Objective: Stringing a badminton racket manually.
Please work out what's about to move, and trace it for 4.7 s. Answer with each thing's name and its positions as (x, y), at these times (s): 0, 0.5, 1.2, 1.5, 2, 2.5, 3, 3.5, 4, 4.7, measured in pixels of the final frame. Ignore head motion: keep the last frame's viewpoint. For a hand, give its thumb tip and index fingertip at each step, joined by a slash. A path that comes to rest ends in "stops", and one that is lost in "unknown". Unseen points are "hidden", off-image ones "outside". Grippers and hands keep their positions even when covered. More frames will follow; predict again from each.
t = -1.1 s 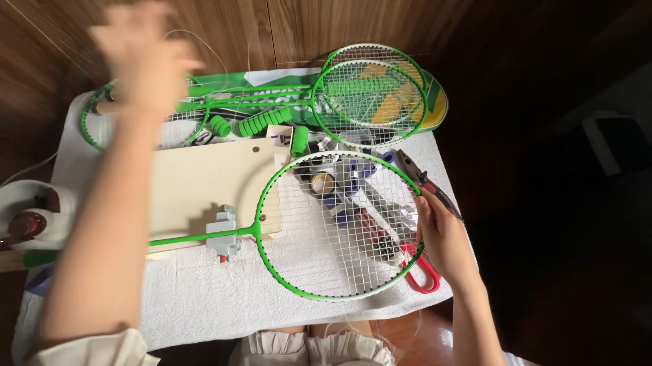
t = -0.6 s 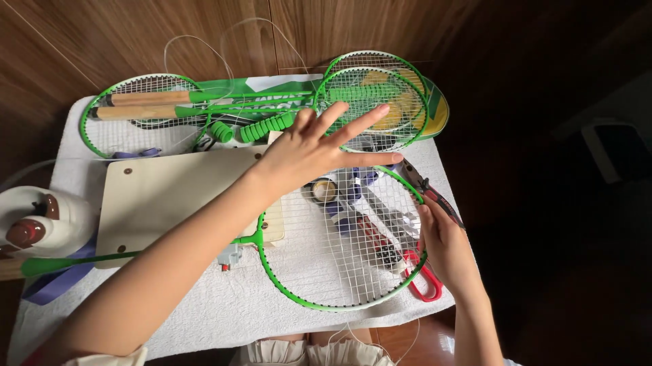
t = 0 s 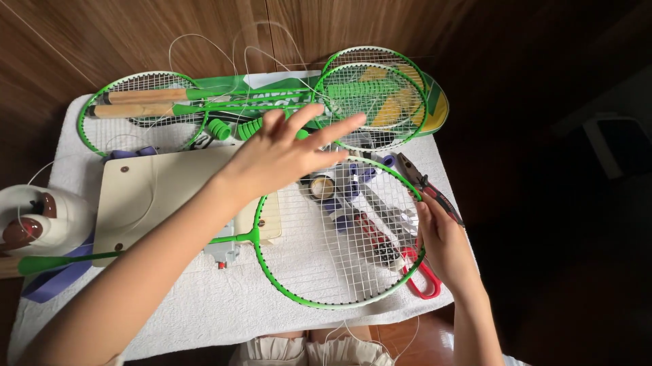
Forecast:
thin white racket string: (328, 145) (276, 113) (324, 149) (236, 94) (319, 146) (202, 78) (328, 148) (254, 101) (317, 133) (326, 136)
left hand: (303, 139)/(354, 152) (269, 114)/(276, 121) (320, 157)/(314, 154) (231, 89)/(242, 65) (314, 162)/(322, 142) (204, 71)/(198, 70) (325, 158)/(331, 147) (245, 100)/(276, 48) (306, 138)/(304, 141) (316, 140)/(317, 140)

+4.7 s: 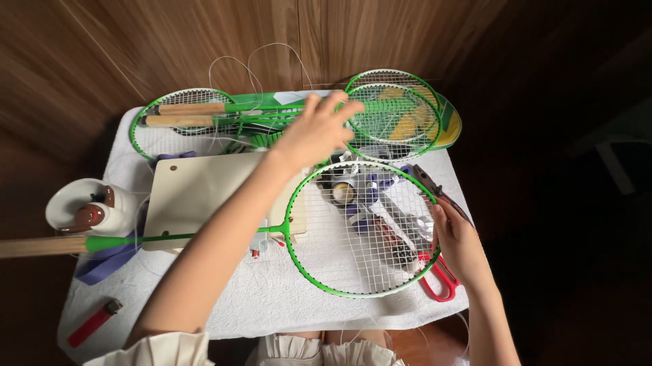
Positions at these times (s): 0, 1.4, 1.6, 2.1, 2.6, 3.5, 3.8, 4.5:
thin white racket string: (348, 140) (260, 79) (243, 83) (359, 151) (243, 57) (338, 93) (351, 145) (352, 150)
left hand: (339, 144)/(340, 144) (248, 69)/(244, 65) (275, 99)/outside (351, 156)/(355, 155) (244, 58)/(239, 58) (345, 90)/(344, 72) (339, 151)/(339, 154) (342, 156)/(344, 157)

